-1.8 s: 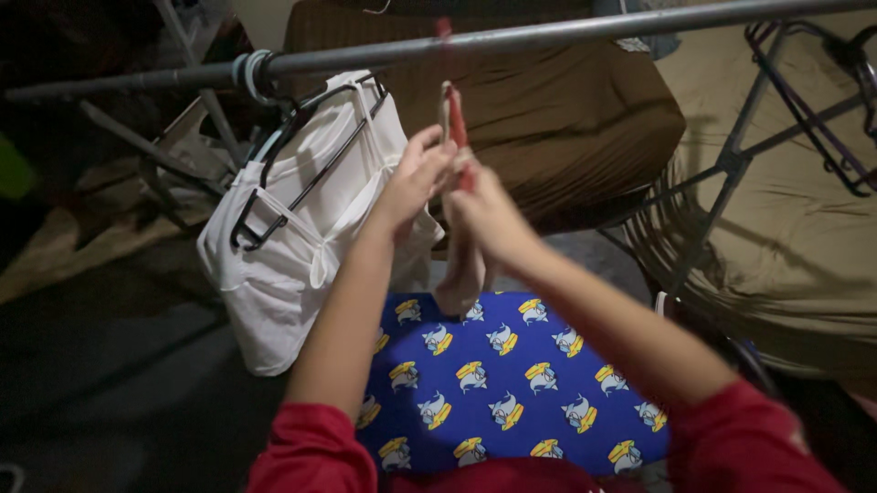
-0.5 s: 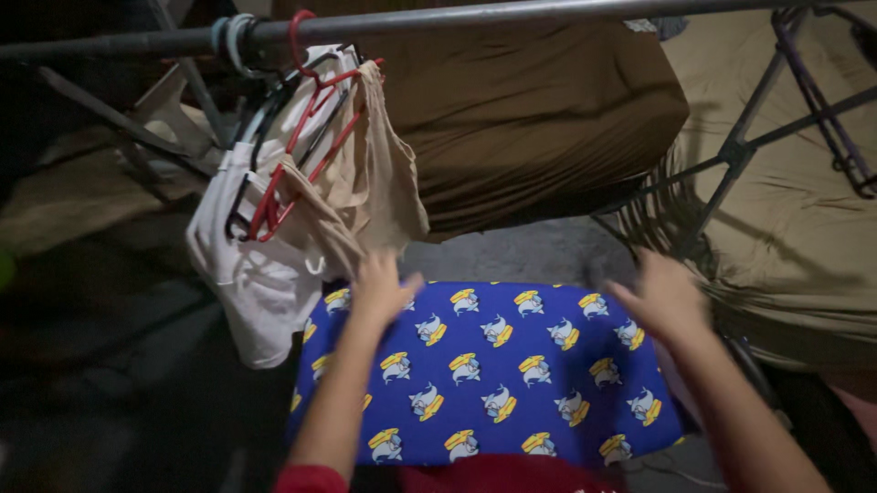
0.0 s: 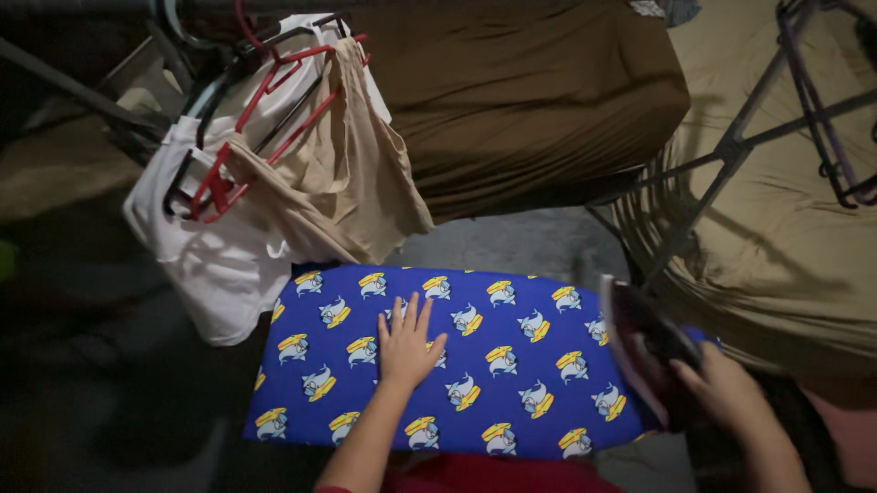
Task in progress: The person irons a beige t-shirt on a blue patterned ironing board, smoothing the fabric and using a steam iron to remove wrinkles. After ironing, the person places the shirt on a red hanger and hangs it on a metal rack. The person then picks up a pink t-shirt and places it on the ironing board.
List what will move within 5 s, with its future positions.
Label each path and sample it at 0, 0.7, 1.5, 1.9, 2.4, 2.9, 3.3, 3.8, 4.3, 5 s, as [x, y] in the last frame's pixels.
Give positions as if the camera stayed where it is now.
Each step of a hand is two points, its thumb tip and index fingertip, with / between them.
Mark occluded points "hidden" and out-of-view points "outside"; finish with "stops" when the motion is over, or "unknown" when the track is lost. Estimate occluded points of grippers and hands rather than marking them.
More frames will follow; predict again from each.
dark steam iron: [650, 352] [513, 336] stops
salmon pink t-shirt: [847, 425] [847, 425] [847, 425] [847, 425] [847, 425] [847, 425] [847, 425] [483, 263] [436, 269] [467, 331]
left hand: [443, 335]/[427, 297] [384, 314]/[357, 291] [385, 314]/[354, 290] [384, 315]/[380, 307] [455, 316]/[446, 292] [482, 314]/[477, 295] [424, 384]/[424, 368] [425, 304]/[447, 304] [414, 273]/[401, 226] [434, 340]/[407, 304]
right hand: [676, 365]/[696, 355] [453, 373]/[449, 323] [455, 360]/[467, 315] [441, 354]/[438, 328] [484, 326]/[484, 307] [519, 284]/[530, 273] [515, 267]/[516, 272] [481, 302]/[475, 281] [499, 317]/[488, 289] [534, 330]/[532, 313]

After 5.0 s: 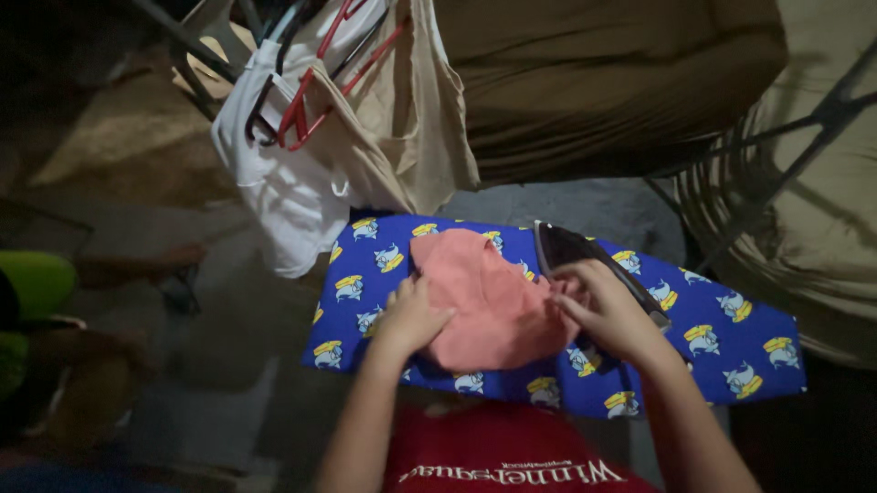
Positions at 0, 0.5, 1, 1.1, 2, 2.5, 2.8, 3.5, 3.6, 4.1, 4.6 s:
salmon pink t-shirt: [486, 304] [455, 322] [459, 323] [455, 326] [410, 337] [407, 323] [423, 317] [443, 283] [430, 299] [427, 301] [435, 342]
left hand: [454, 313]/[425, 278] [447, 327]/[436, 298] [452, 336]/[440, 304] [448, 335]/[438, 303] [442, 304]/[437, 293] [394, 249]/[382, 251] [379, 303]/[384, 271] [306, 264]/[315, 233] [331, 257]/[324, 228] [401, 351]/[367, 293] [369, 352]/[388, 340]
right hand: [556, 302]/[555, 284] outside outside outside [459, 259]/[457, 268] [491, 306]/[495, 306] [559, 274]/[552, 264] [584, 213]/[572, 206] [547, 211]/[543, 204] [466, 369]/[480, 297] [504, 382]/[490, 364]

